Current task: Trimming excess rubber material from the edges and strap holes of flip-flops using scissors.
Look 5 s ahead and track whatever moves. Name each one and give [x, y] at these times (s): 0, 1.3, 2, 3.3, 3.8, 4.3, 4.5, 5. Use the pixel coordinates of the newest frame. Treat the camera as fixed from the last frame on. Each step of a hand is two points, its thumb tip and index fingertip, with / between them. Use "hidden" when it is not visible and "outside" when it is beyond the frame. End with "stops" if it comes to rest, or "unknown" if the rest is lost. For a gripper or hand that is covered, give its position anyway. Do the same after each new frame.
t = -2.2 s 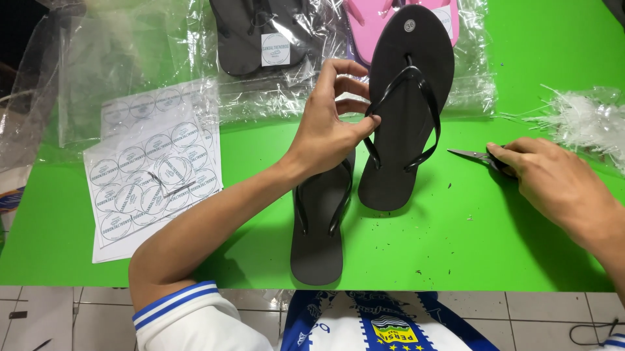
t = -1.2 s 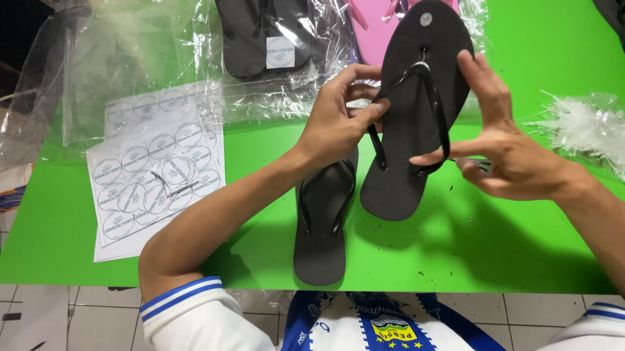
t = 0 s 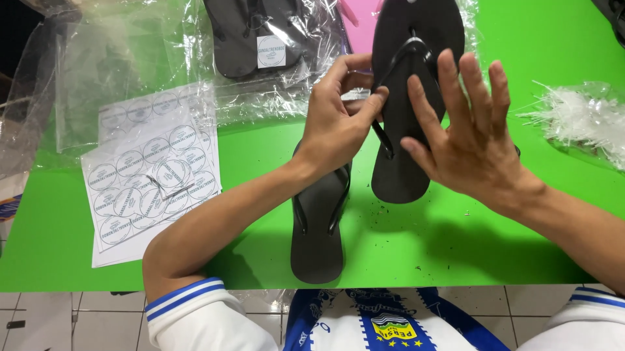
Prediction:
black flip-flop with size sticker: [412, 98] [425, 163] [420, 150] [450, 129] [444, 113] [470, 85] [461, 97] [462, 83]
left hand: [384, 90]/[379, 62] [402, 142]/[416, 116] [402, 140]/[404, 96] [381, 150]/[404, 145] [435, 190]/[467, 135] [426, 183]/[440, 163] [463, 175]/[469, 96] [462, 166]/[431, 50]
right hand: [400, 138]/[407, 85] [466, 99]/[450, 62] [451, 106]/[441, 85] [504, 45]/[486, 52] [490, 31]/[475, 42] outside/[541, 33] [520, 8]/[505, 30] [538, 3]/[538, 42]

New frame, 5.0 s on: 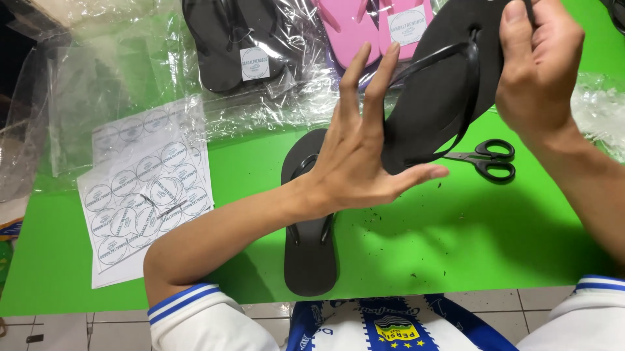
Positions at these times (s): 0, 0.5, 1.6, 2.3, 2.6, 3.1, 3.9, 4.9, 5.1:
black flip-flop with size sticker: [444, 86] [429, 95] [377, 116] [358, 103] [377, 118] [381, 152] [373, 167] [378, 137] [384, 142]
left hand: [445, 174]/[400, 62] [406, 159]/[395, 71] [371, 121]/[368, 83] [348, 100]/[377, 88] [358, 122]/[400, 111] [373, 141]/[404, 107] [378, 153]/[412, 132] [378, 136]/[387, 93] [378, 129]/[395, 121]
right hand: [515, 1]/[519, 40] [463, 50]/[482, 12] [397, 143]/[403, 66] [402, 155]/[391, 149] [442, 67]/[460, 5] [414, 113]/[429, 85] [412, 143]/[410, 119] [430, 121]/[420, 60] [422, 122]/[421, 69]

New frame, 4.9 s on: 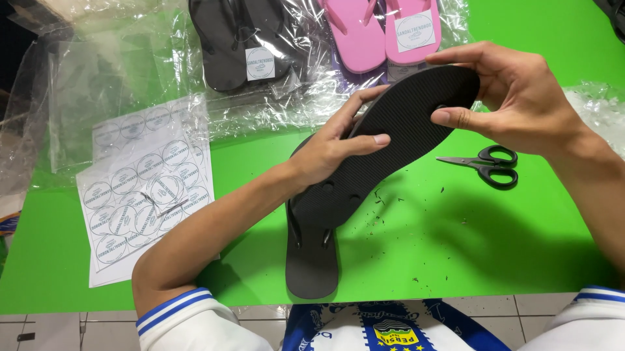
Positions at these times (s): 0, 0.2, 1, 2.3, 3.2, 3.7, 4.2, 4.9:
black flip-flop with size sticker: [386, 141] [391, 147] [356, 107] [348, 107] [396, 134] [389, 127] [463, 151] [440, 175]
plain black flip-flop: [311, 232] [311, 232] [311, 232] [311, 232] [311, 232] [311, 232] [311, 232] [299, 203]
left hand: [386, 140]/[396, 97] [388, 134]/[403, 126] [323, 72]/[364, 81] [316, 70]/[338, 67] [364, 99]/[399, 100] [352, 83]/[390, 87] [339, 116]/[336, 104] [325, 163]/[312, 162]
right hand: [439, 126]/[429, 65] [431, 127]/[430, 74] [368, 198]/[359, 147] [363, 247]/[349, 222] [440, 74]/[427, 41] [456, 88]/[413, 62] [456, 81]/[452, 79] [414, 126]/[423, 99]

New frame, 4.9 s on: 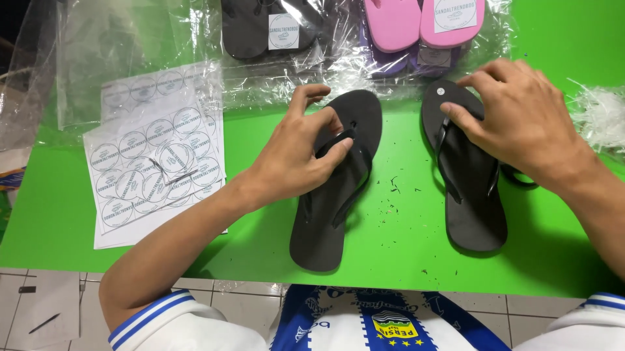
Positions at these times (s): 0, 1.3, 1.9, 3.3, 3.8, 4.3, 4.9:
black flip-flop with size sticker: [466, 168] [497, 179] stops
plain black flip-flop: [334, 180] [426, 128] [420, 109] [478, 88] [478, 65] [508, 40] [449, 60]
left hand: [348, 143]/[334, 142] [422, 71]/[435, 85] [378, 33]/[379, 72] [465, 166]/[515, 99] [468, 202]/[479, 172] [436, 207]/[453, 177] [414, 88]/outside
right hand: [444, 113]/[457, 85] [441, 71]/outside [411, 163]/[398, 135] outside/[551, 24] outside outside [434, 82]/outside

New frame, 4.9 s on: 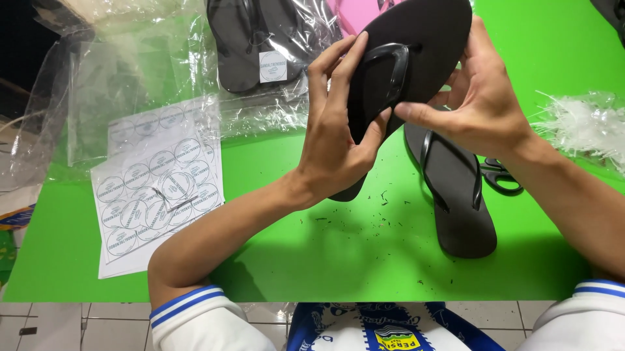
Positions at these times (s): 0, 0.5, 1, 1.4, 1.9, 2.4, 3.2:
plain black flip-flop: [395, 88] [391, 92] [392, 122] [401, 137] [394, 155] [382, 155] [342, 112]
left hand: [383, 110]/[359, 38] [374, 109]/[360, 40] [380, 110]/[399, 70] [398, 116]/[404, 97] [388, 118]/[402, 110] [383, 113]/[387, 109] [313, 61]/[321, 77]
right hand: [399, 104]/[426, 27] [475, 25]/[439, 20] [441, 58]/[441, 30] [433, 59]/[424, 42] [425, 71]/[410, 54] [363, 172]/[362, 99] [367, 154]/[368, 116]

